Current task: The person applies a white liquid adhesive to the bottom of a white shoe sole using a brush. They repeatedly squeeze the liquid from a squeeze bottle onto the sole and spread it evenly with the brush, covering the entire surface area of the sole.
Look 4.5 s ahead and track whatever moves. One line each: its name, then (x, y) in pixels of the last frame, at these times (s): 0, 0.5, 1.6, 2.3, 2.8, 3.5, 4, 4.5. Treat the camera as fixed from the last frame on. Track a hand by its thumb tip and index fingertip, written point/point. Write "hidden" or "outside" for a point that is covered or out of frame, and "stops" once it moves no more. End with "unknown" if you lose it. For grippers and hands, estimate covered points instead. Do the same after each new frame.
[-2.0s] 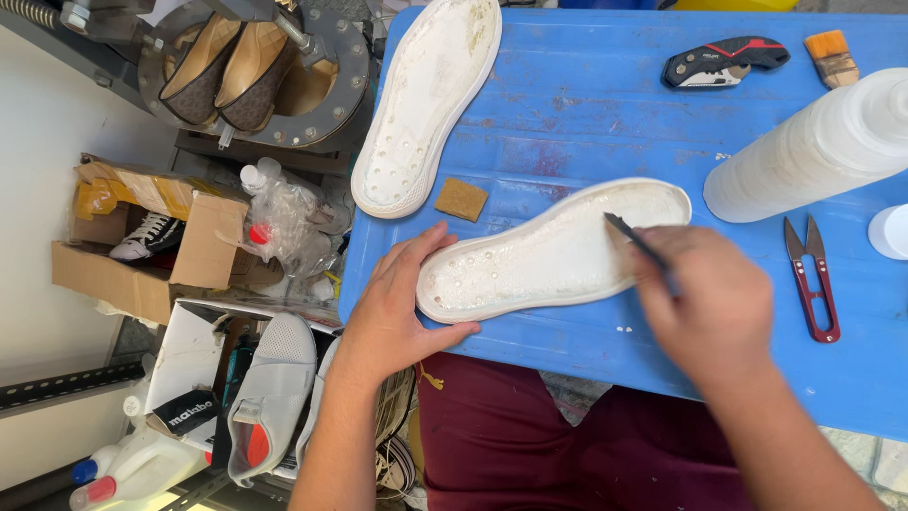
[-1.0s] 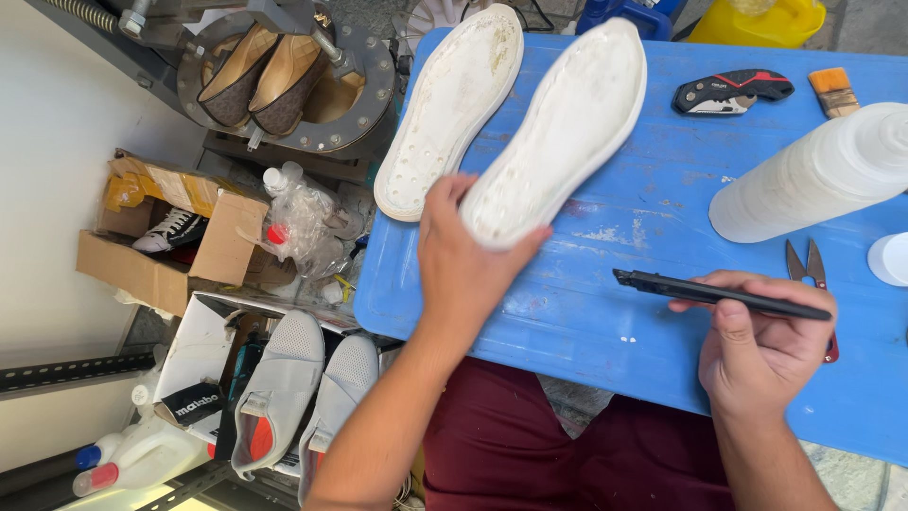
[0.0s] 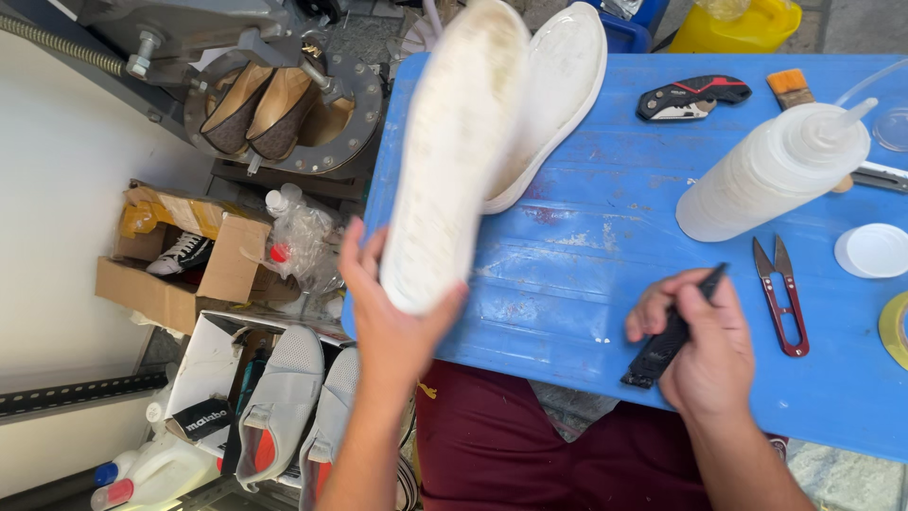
white shoe sole with stained toe: (451, 159) (610, 302) (565, 319) (562, 330) stops
black brush: (675, 328) (674, 336) (708, 250) (840, 235) (814, 232) (815, 236) (839, 279) (838, 326)
translucent squeeze bottle: (770, 173) (770, 173) (778, 155) (798, 172) (773, 171) (776, 173) (793, 211) (781, 261)
left hand: (460, 293)/(354, 231) (558, 386)/(513, 293) (522, 228)/(599, 214) (541, 213)/(611, 215) (544, 211)/(614, 213) (542, 213)/(612, 215) (544, 214)/(615, 214) (539, 216)/(602, 217)
right hand: (691, 288)/(673, 291) (651, 298)/(630, 287) (817, 176)/(742, 147) (767, 203)/(806, 169) (736, 193)/(786, 176) (734, 195)/(797, 160) (747, 236)/(787, 218) (740, 292)/(785, 250)

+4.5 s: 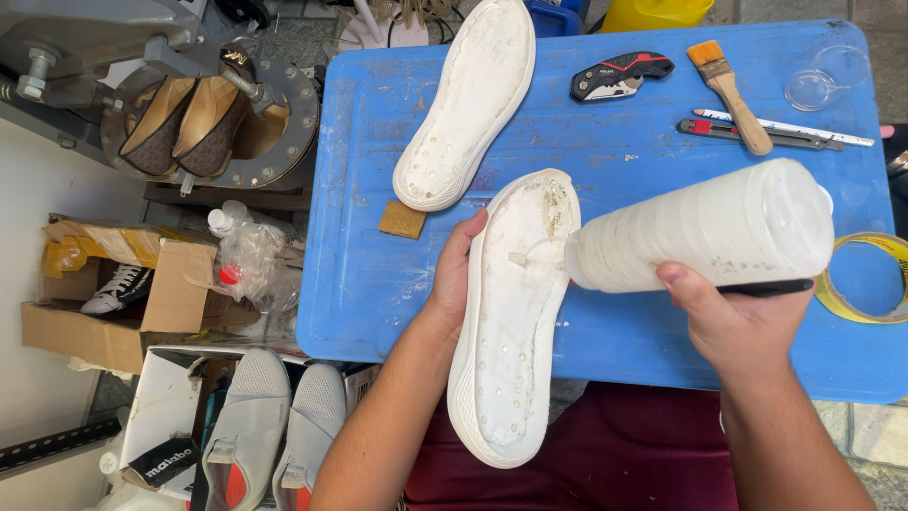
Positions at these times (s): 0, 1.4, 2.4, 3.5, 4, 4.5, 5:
white shoe sole with stained toe: (512, 317) (523, 298) (535, 303) (543, 305) stops
black brush: (759, 288) (670, 303) (698, 298) (646, 202) (615, 197) (624, 187) (651, 202)
translucent squeeze bottle: (702, 231) (652, 247) (740, 125) stops
left hand: (483, 210)/(545, 205) (481, 213)/(550, 218) (524, 223)/(545, 165) (529, 223)/(545, 166) stops
right hand: (671, 265)/(707, 221) (709, 236)/(663, 234) (754, 237)/(713, 278) (622, 196)/(631, 186) (597, 199)/(610, 186) (605, 186)/(617, 174) (630, 188)/(639, 189)

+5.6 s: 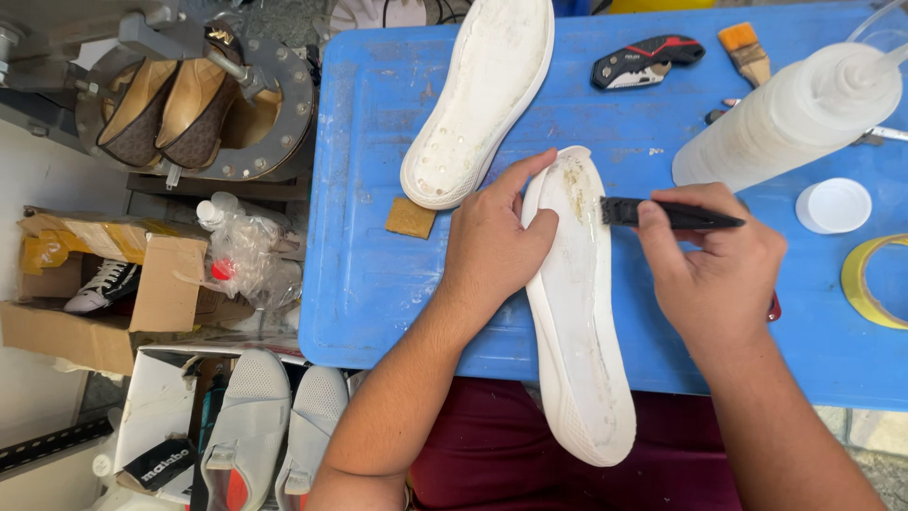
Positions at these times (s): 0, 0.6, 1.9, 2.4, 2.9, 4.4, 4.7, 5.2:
white shoe sole with stained toe: (576, 302) (575, 301) (571, 295) (572, 292) (572, 289) (574, 279) stops
black brush: (672, 216) (660, 205) (686, 217) (683, 209) (680, 228) (693, 254) (679, 225) (668, 271)
left hand: (546, 216)/(552, 152) (542, 217)/(546, 153) (538, 210)/(539, 147) (534, 208)/(535, 146) (532, 207)/(533, 146) (528, 197)/(524, 134) stops
right hand: (649, 206)/(658, 198) (641, 201)/(651, 196) (656, 204)/(665, 200) (659, 206)/(665, 201) (654, 220)/(660, 218) (667, 244)/(672, 239) (658, 217)/(663, 215) (645, 269)/(646, 264)

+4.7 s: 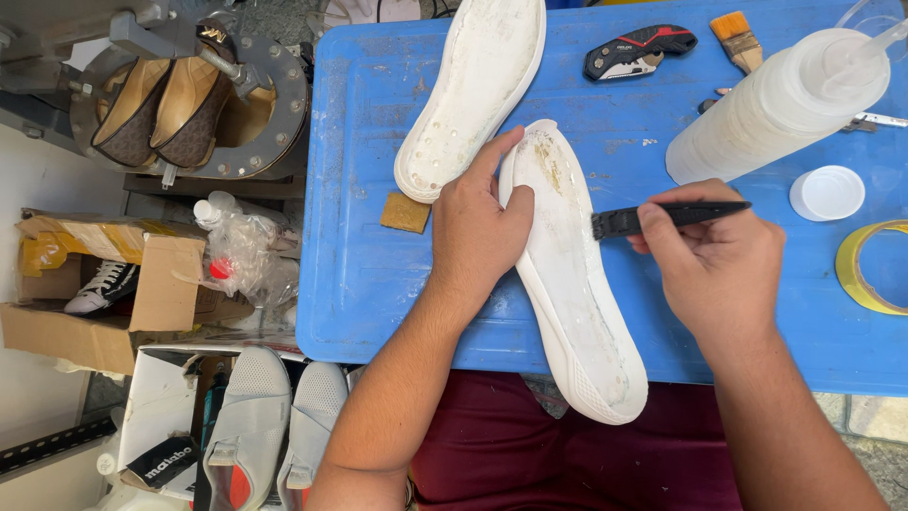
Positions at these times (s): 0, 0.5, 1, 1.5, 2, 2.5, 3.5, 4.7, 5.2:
white shoe sole with stained toe: (569, 270) (567, 266) (567, 263) (568, 262) (567, 263) (567, 259) (562, 213) (568, 143) (557, 137)
black brush: (671, 216) (661, 261) (686, 263) (690, 287) (710, 306) (732, 318) (663, 387) (692, 195) (898, 236)
translucent squeeze bottle: (777, 108) (777, 108) (777, 108) (777, 108) (777, 108) (777, 108) (777, 108) (766, 91) (809, 169)
left hand: (522, 191)/(517, 129) (519, 188)/(515, 125) (516, 187)/(511, 130) (516, 187)/(512, 128) (515, 186)/(510, 126) (513, 185)/(506, 125) (513, 159)/(538, 146) (537, 154)/(544, 113) (523, 142)/(575, 114)
right hand: (650, 208)/(655, 206) (638, 260)/(639, 255) (659, 257)/(662, 248) (664, 282)/(667, 271) (680, 299)/(683, 284) (699, 314)/(702, 296) (654, 344)/(632, 303) (814, 109)/(722, 86) (821, 210)/(821, 152)

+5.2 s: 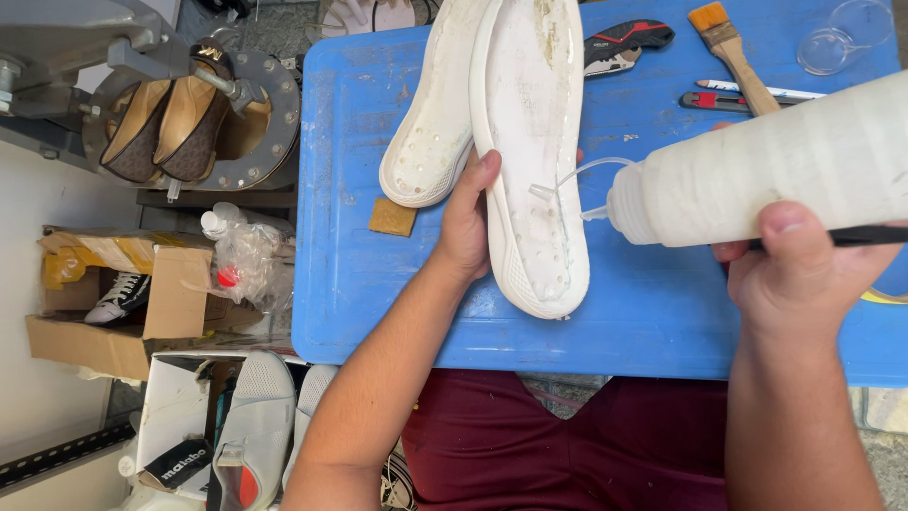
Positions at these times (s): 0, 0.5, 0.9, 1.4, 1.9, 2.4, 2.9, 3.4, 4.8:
white shoe sole with stained toe: (531, 145) (528, 146) (523, 142) (513, 140) (498, 137) (486, 136) (484, 138) (492, 134) (540, 161)
black brush: (858, 236) (786, 248) (784, 252) (795, 283) (799, 307) (787, 306) (750, 278) (678, 254) (748, 240)
translucent squeeze bottle: (766, 170) (744, 174) (745, 176) (752, 209) (752, 236) (740, 238) (723, 219) (680, 182) (706, 101)
left hand: (494, 151)/(550, 121) (494, 161)/(551, 128) (490, 165)/(529, 116) (480, 167)/(513, 108) (472, 173)/(498, 101) (463, 181)/(494, 100) (462, 185)/(500, 101) (472, 196)/(505, 116) (532, 209)/(509, 125)
right hand: (778, 212)/(784, 152) (699, 213)/(737, 155) (698, 218)/(742, 159) (706, 242)/(754, 185) (706, 268)/(753, 211) (703, 267)/(718, 229) (714, 237)/(699, 211) (759, 169)/(675, 169) (820, 211)/(753, 222)

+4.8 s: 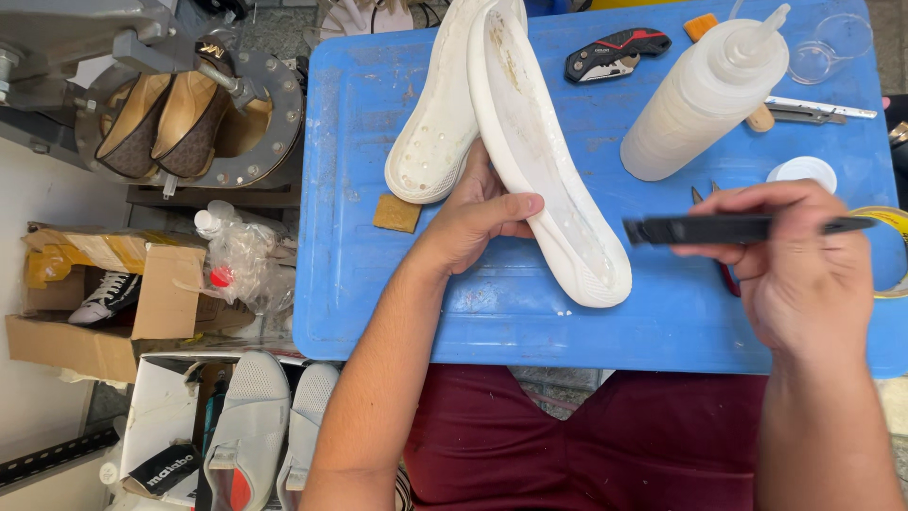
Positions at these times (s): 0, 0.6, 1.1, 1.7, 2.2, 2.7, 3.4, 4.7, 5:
white shoe sole with stained toe: (543, 156) (546, 156) (546, 156) (545, 158) (531, 156) (511, 204) (506, 269) (558, 352) (564, 353)
black brush: (745, 229) (693, 208) (723, 211) (728, 225) (739, 227) (717, 236) (737, 218) (712, 229) (694, 230)
left hand: (536, 201)/(512, 122) (539, 202)/(511, 119) (540, 203)/(512, 121) (545, 208)/(510, 121) (555, 235)/(527, 143) (555, 292)/(547, 234) (577, 323)/(552, 233) (512, 289)/(573, 267) (516, 299)/(576, 269)
right hand: (813, 199)/(749, 212) (664, 214)/(681, 205) (688, 212)/(703, 214) (696, 234)/(708, 226) (706, 235)/(722, 227) (688, 229)/(703, 230) (701, 218)/(719, 211) (681, 217)/(688, 224) (664, 226)/(678, 229)

